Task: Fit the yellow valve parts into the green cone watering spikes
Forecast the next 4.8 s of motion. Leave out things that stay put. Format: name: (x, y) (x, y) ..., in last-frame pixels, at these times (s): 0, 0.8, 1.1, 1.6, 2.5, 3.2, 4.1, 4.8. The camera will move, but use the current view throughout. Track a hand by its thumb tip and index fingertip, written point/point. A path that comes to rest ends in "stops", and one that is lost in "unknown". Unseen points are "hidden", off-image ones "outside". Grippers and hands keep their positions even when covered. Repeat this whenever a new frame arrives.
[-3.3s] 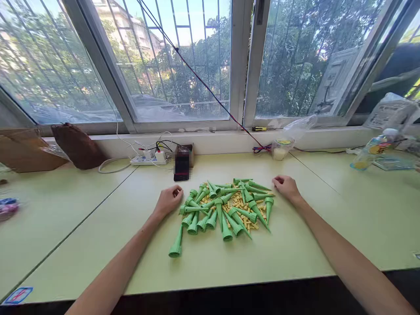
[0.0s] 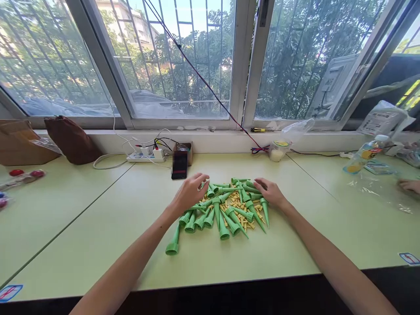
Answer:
green cone watering spike: (217, 209) (219, 212) (219, 212) (218, 208) (216, 203) (211, 203) stops
left hand: (208, 182)/(210, 182) (219, 204)/(218, 201) (217, 202)/(216, 203) (215, 198)/(216, 197) (210, 190)/(211, 191) stops
right hand: (254, 183)/(252, 181) (254, 186)/(252, 185) (253, 187)/(252, 186) (253, 187)/(251, 186) (226, 204)/(227, 208) (214, 220)/(216, 219) (214, 218)/(214, 216) (218, 209)/(213, 209)

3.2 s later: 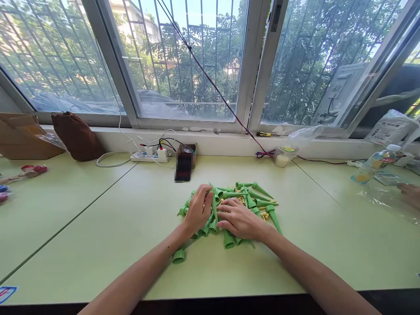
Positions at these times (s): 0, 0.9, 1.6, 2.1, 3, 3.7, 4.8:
left hand: (211, 193)/(215, 193) (213, 194)/(217, 194) (213, 195)/(217, 195) (215, 196)/(218, 196) (221, 197)/(219, 196) (220, 194)/(218, 198) (218, 192)/(216, 198)
right hand: (217, 224)/(219, 223) (218, 222)/(217, 221) (222, 213)/(217, 212) (225, 209)/(222, 206) (232, 202)/(227, 200) (229, 203)/(226, 206) (228, 222)/(224, 222)

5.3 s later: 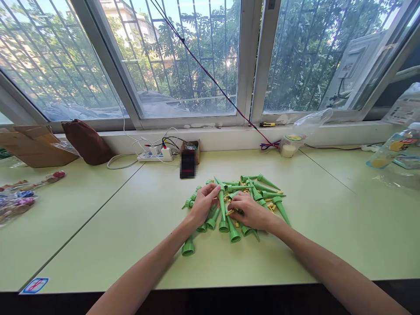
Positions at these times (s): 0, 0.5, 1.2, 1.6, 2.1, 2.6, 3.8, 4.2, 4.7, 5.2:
small yellow valve part: hidden (231, 195) (240, 189) (238, 189) (236, 189) (236, 189) (233, 191) (234, 191) (230, 196) (231, 196)
left hand: (222, 186)/(221, 192) (221, 186)/(219, 191) (221, 186)/(220, 186) (223, 187)/(221, 191) (223, 186)/(224, 193) (223, 186)/(223, 193) (227, 190)/(225, 197) stops
right hand: (231, 215)/(230, 215) (234, 198)/(230, 201) (244, 190)/(240, 194) (242, 190)/(237, 191) (240, 191)/(236, 193) (240, 191)/(236, 193) (239, 194)/(234, 193) (239, 194)/(234, 192) (235, 198)/(230, 197) (235, 199)/(230, 198)

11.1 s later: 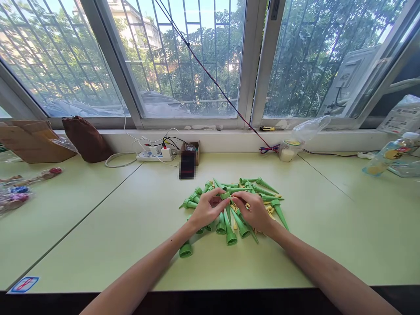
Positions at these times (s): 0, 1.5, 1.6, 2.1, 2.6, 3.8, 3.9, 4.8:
right hand: (234, 199)/(231, 200) (235, 198)/(231, 201) (235, 198)/(231, 201) (235, 197)/(232, 201) (235, 198)/(231, 196) (233, 200)/(230, 200) (233, 199)/(230, 201) (232, 199)/(240, 211)

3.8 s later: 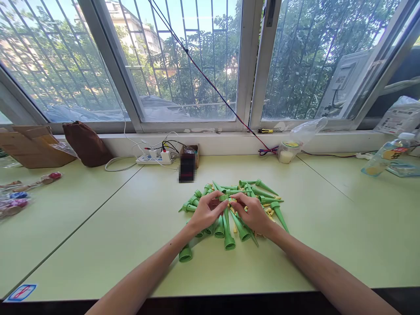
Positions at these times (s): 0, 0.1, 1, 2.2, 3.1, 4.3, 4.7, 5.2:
right hand: (232, 202)/(229, 202) (232, 202)/(229, 203) (232, 202)/(240, 213) (233, 201)/(232, 208) stops

